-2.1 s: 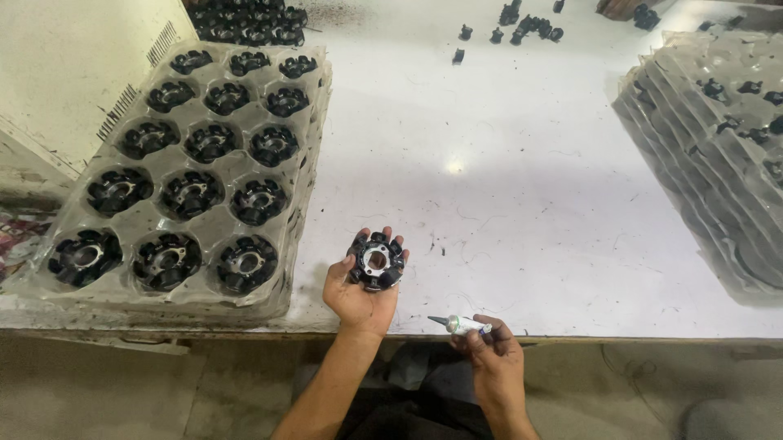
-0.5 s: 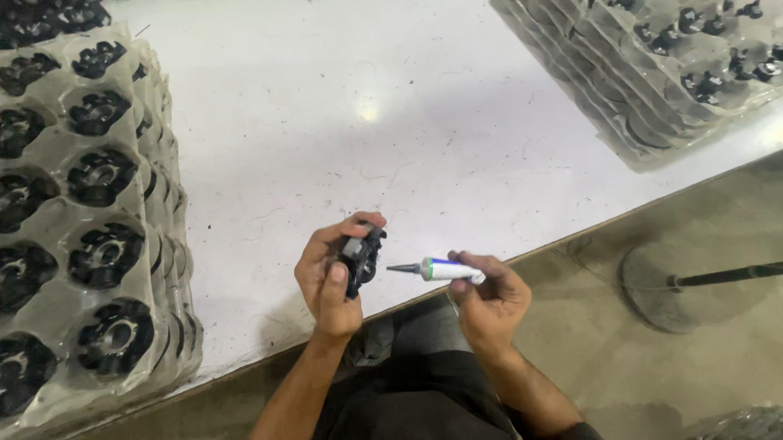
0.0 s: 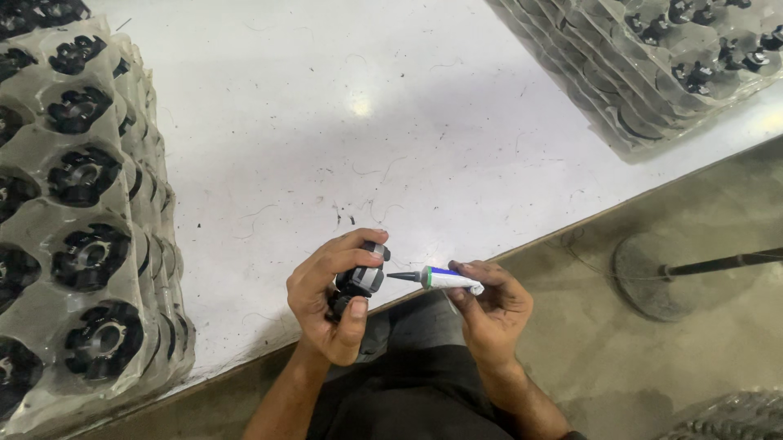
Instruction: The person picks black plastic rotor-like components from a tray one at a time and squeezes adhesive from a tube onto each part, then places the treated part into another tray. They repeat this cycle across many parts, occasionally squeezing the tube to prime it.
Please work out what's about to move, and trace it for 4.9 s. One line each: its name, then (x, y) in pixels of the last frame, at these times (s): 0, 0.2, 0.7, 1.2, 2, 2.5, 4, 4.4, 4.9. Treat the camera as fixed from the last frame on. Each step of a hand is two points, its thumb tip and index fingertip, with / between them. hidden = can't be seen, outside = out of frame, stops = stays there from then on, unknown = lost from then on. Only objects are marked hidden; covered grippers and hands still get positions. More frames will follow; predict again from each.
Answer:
black ring-shaped rotor component: (358, 276) (355, 275) (370, 258) (390, 255) (393, 256) (392, 252) (385, 269) (336, 242) (301, 218)
white adhesive tube with black nozzle: (440, 279) (436, 278) (450, 293) (458, 293) (455, 296) (456, 294) (452, 297) (457, 274) (445, 270)
left hand: (363, 297)/(374, 255) (354, 293)/(366, 253) (361, 271)/(377, 234) (383, 273)/(398, 231) (386, 273)/(401, 233) (381, 268)/(396, 229) (342, 259)/(382, 236) (298, 241)/(325, 216) (282, 203)/(284, 196)
right hand: (453, 290)/(467, 275) (449, 290)/(463, 274) (456, 304)/(477, 295) (464, 301)/(487, 302) (462, 300)/(481, 304) (465, 298)/(482, 304) (457, 303)/(477, 308) (466, 283)/(483, 275) (461, 278)/(471, 268)

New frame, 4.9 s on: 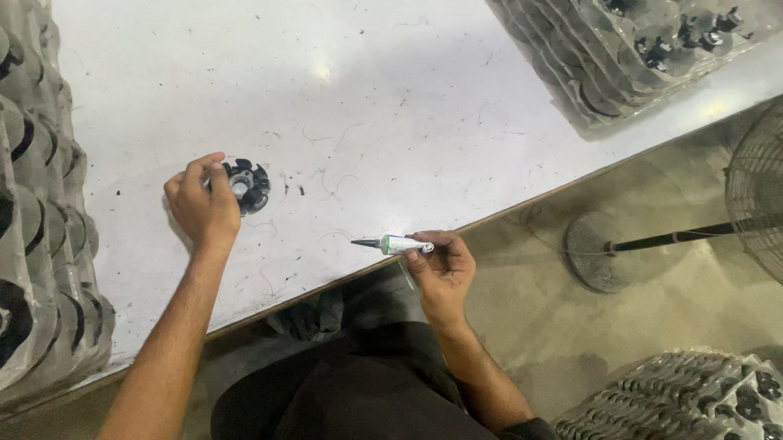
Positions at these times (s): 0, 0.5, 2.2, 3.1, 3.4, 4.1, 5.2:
black ring-shaped rotor component: (241, 187) (243, 184) outside hidden hidden hidden hidden
white adhesive tube with black nozzle: (396, 244) (403, 227) hidden (351, 78) (504, 88) (771, 61) hidden
stack of clear trays with small black parts: (636, 46) (636, 46) (636, 46) (636, 46) (636, 46) (636, 46) (552, 19)
left hand: (218, 169)/(222, 161) (265, 207)/(217, 150) outside (211, 82)/(221, 61) (323, 109)/(311, 99) (434, 101)/(421, 99) (491, 19)/(484, 36)
right hand: (412, 253)/(423, 242) (414, 232)/(422, 221) unknown

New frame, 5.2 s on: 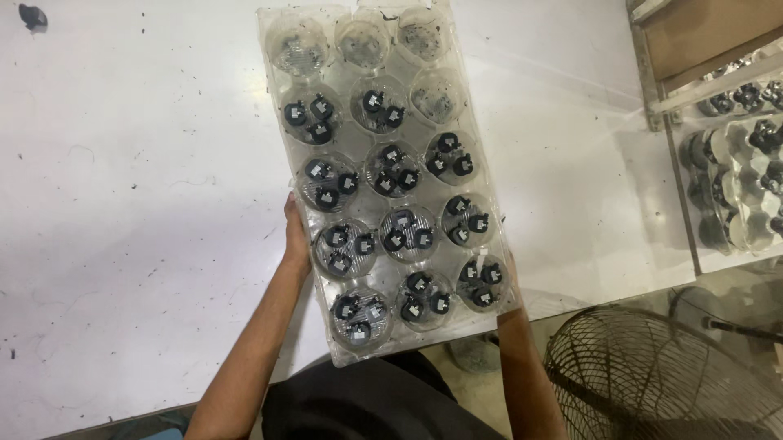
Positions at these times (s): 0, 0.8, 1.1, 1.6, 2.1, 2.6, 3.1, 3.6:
white adhesive tube with black nozzle: hidden hidden hidden (581, 175) (370, 227) (263, 278) (223, 319) (103, 339)
stack of clear trays with small black parts: (389, 183) (393, 181) (397, 179) (393, 164) stops
blue plastic chair: (165, 435) (165, 435) (165, 435) (165, 435) outside outside outside outside
left hand: (289, 199)/(307, 191) (292, 191)/(323, 184) (287, 198)/(292, 193) (139, 381)/(116, 385) (165, 432)/(145, 437) (72, 399)/(64, 399) (149, 439)/(139, 436) (109, 438)/(104, 438)
right hand: (488, 247)/(479, 240) (483, 263)/(472, 257) (491, 249)/(482, 244) (570, 174)/(570, 171) (359, 234)/(368, 214) (248, 297)/(258, 265) (211, 339)/(222, 309) (99, 360)/(110, 331)

